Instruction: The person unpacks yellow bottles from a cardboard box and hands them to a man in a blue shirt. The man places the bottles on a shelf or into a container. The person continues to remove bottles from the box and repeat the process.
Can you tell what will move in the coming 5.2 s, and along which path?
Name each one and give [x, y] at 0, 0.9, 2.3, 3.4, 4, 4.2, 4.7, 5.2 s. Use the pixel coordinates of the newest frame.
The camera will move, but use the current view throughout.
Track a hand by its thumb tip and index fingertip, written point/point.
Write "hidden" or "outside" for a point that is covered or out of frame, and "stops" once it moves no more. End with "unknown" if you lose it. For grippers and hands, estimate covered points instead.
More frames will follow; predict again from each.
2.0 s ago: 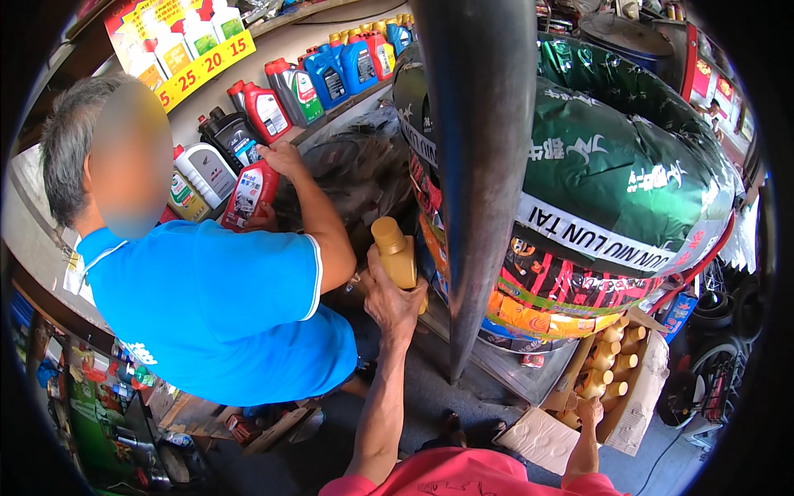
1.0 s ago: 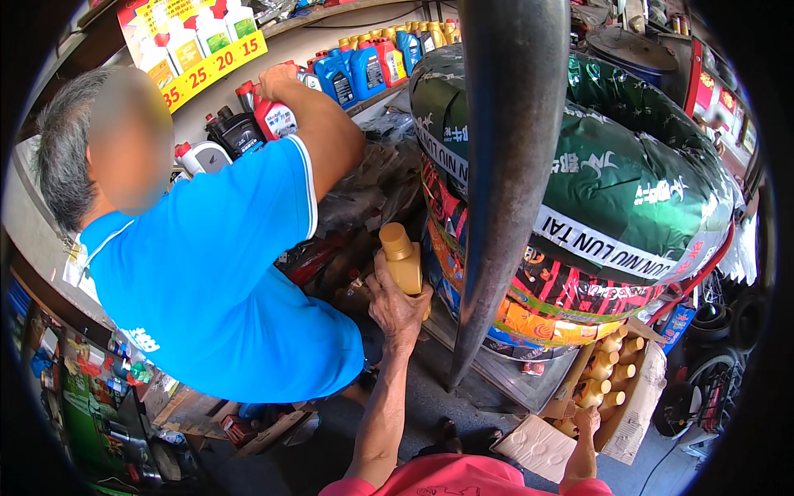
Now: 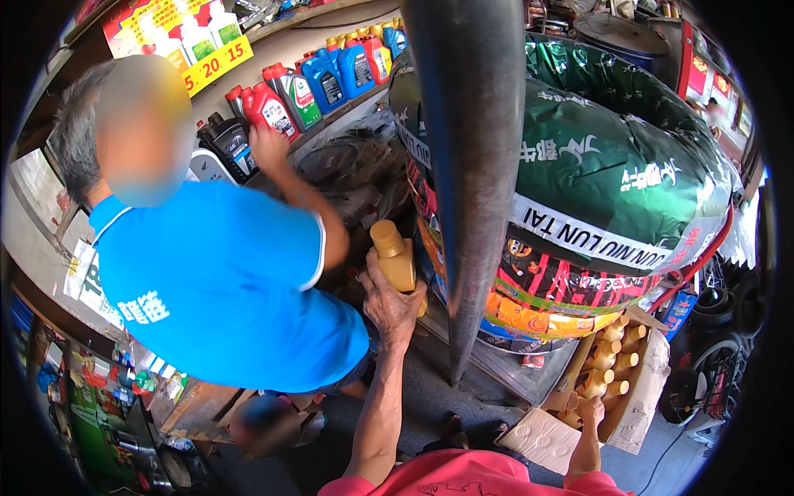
yellow oil bottle: [396, 263] [390, 291] hidden hidden hidden hidden hidden hidden
yellow oil bottle: [572, 414] [573, 411] [481, 486] [418, 367] [389, 328] [389, 334] [386, 370] [403, 420]
yellow oil bottle: [593, 383] [593, 383] [593, 383] [588, 394] [587, 399] [579, 402] [581, 411] [575, 408]
left hand: [417, 282]/[372, 249] [446, 412]/[416, 394] outside/[471, 473] [448, 381]/[391, 359] [412, 336]/[365, 327] [411, 340]/[366, 328] [392, 379]/[359, 351] [412, 428]/[383, 398]
right hand: [581, 399]/[591, 403] [577, 403]/[588, 404] [592, 382]/[603, 367] [587, 391]/[597, 388] [584, 398]/[595, 398] [578, 408]/[592, 400] [582, 412]/[594, 411] [570, 403]/[579, 402]

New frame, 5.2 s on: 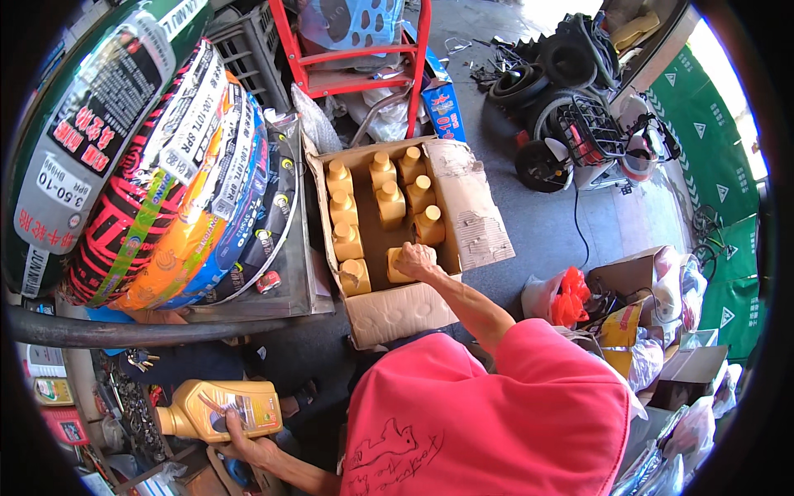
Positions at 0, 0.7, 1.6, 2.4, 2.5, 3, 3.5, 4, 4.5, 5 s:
yellow oil bottle: [223, 410] [284, 440] [260, 430] [161, 369] [153, 355] [144, 317] [147, 313] [149, 303] stops
yellow oil bottle: [429, 226] [431, 231] [432, 264] stops
left hand: [229, 413]/[201, 406] [289, 443]/[262, 443] [278, 426]/[233, 437] [172, 361]/[155, 381] [162, 343]/[145, 367] [157, 302]/[145, 329] [180, 302]/[161, 324] [176, 294]/[166, 319] stops
right hand: [395, 263]/[406, 254] [421, 235]/[426, 218] [429, 254]/[438, 240] [433, 252]/[441, 237] [433, 252]/[442, 237] [440, 248]/[450, 237] [439, 251]/[449, 237] [437, 253]/[445, 237] stops

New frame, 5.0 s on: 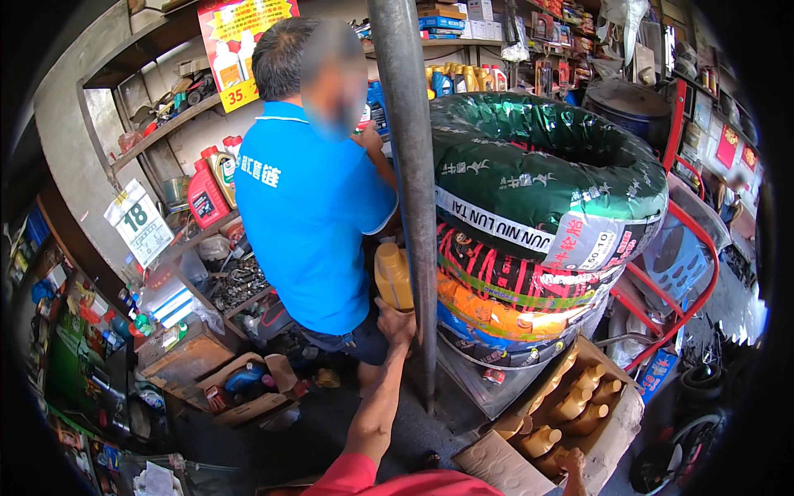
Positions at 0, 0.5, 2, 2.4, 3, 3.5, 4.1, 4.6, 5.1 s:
left hand: [421, 301]/[384, 297] [403, 268]/[369, 238] [406, 245]/[399, 247] stops

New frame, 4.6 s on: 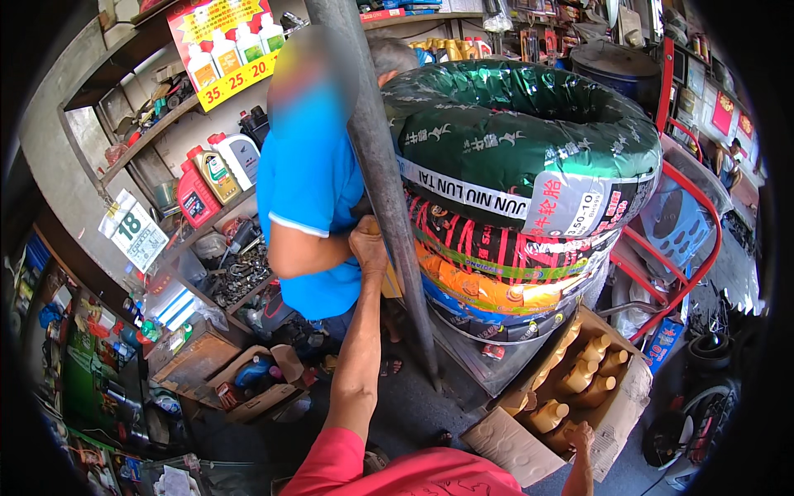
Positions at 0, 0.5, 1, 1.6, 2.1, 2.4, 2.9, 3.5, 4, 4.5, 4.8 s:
yellow oil bottle: [562, 436] [562, 437] [562, 436] [562, 436] [578, 433] [563, 433] [474, 437] [364, 325] [384, 288] [379, 285] [389, 305]
left hand: [390, 223]/[385, 224] [390, 223]/[384, 223] [386, 223]/[381, 225] [386, 238]/[351, 218] [409, 357]/[399, 343] [525, 460]/[536, 410] [474, 463]/[458, 404] [378, 332]/[327, 302] [388, 281]/[348, 258] [379, 273]/[347, 255] [388, 296]/[362, 272]
right hand: [565, 432]/[580, 429] [565, 433]/[580, 428] [565, 432]/[580, 428] [565, 431]/[579, 427] [583, 429]/[595, 431] [567, 437]/[587, 429] [477, 435]/[495, 410] [550, 419]/[566, 407] [544, 409]/[556, 407] stops

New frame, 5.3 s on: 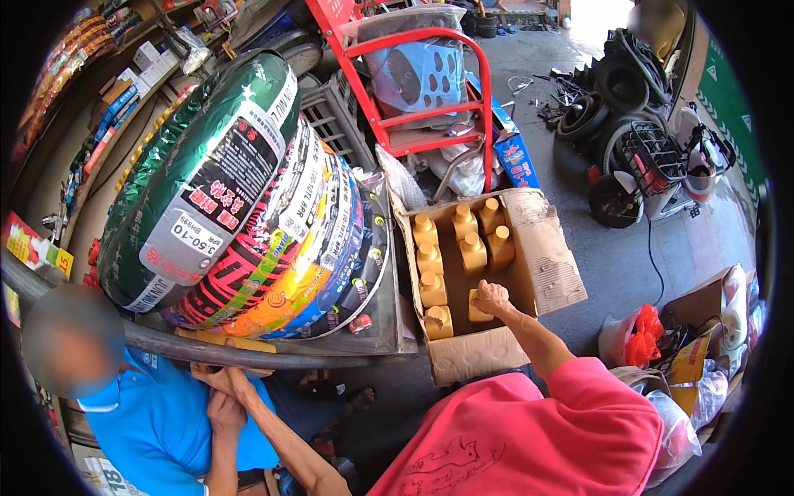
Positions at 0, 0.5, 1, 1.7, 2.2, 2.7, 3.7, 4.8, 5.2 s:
yellow oil bottle: [481, 305] [480, 304] [478, 311] [420, 398] [280, 420] [265, 390] [232, 362] hidden hidden
yellow oil bottle: [473, 254] [473, 254] [473, 254] [473, 254] [473, 261] [492, 308] [492, 306] [489, 307] [472, 327]
left hand: [224, 348]/[195, 352] [192, 335]/[196, 324] [378, 389]/[352, 385] [438, 403]/[391, 396] [286, 417]/[252, 427] [271, 380]/[243, 390] [241, 347]/[214, 360] [381, 387]/[362, 382] [490, 334]/[461, 318]
right hand: [469, 303]/[480, 292] [468, 303]/[481, 291] [477, 310]/[497, 299] [438, 302]/[463, 313] [466, 261]/[463, 242] [489, 306]/[494, 290] [489, 307]/[499, 292] [491, 299]/[510, 294] [490, 298]/[505, 306]

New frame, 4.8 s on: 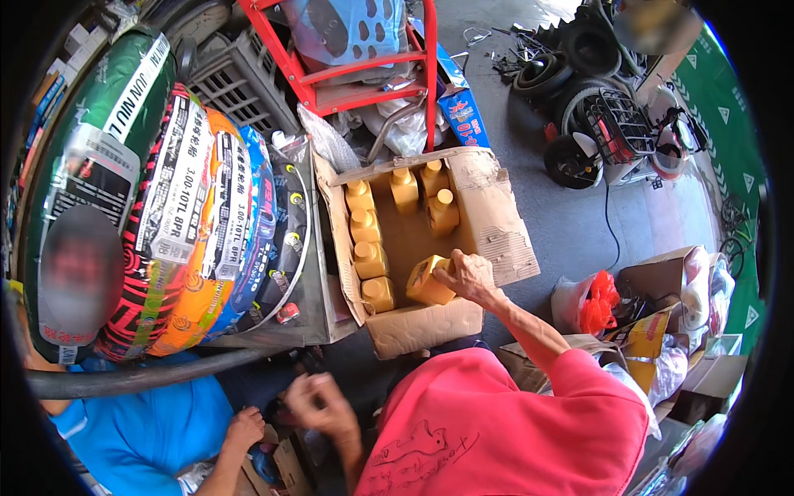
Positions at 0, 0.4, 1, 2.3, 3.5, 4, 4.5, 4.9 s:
yellow oil bottle: [432, 280] [406, 311] [260, 436] [172, 363] [176, 367] hidden hidden hidden
yellow oil bottle: [443, 212] [443, 212] [440, 216] [438, 275] [440, 275] [431, 283] [388, 347] [289, 417]
left hand: [319, 380]/[300, 375] [430, 320]/[395, 307] [279, 425]/[252, 441] [186, 346]/[171, 362] [198, 357]/[189, 366] [283, 381]/[260, 382] [408, 350]/[367, 342] [304, 415]/[266, 429]
right hand: [433, 274]/[454, 267] [425, 288]/[446, 290] [430, 205]/[438, 185] [432, 273]/[445, 257] [434, 270]/[445, 263] [441, 271]/[461, 269] [396, 330]/[421, 321] [409, 219]/[419, 204]

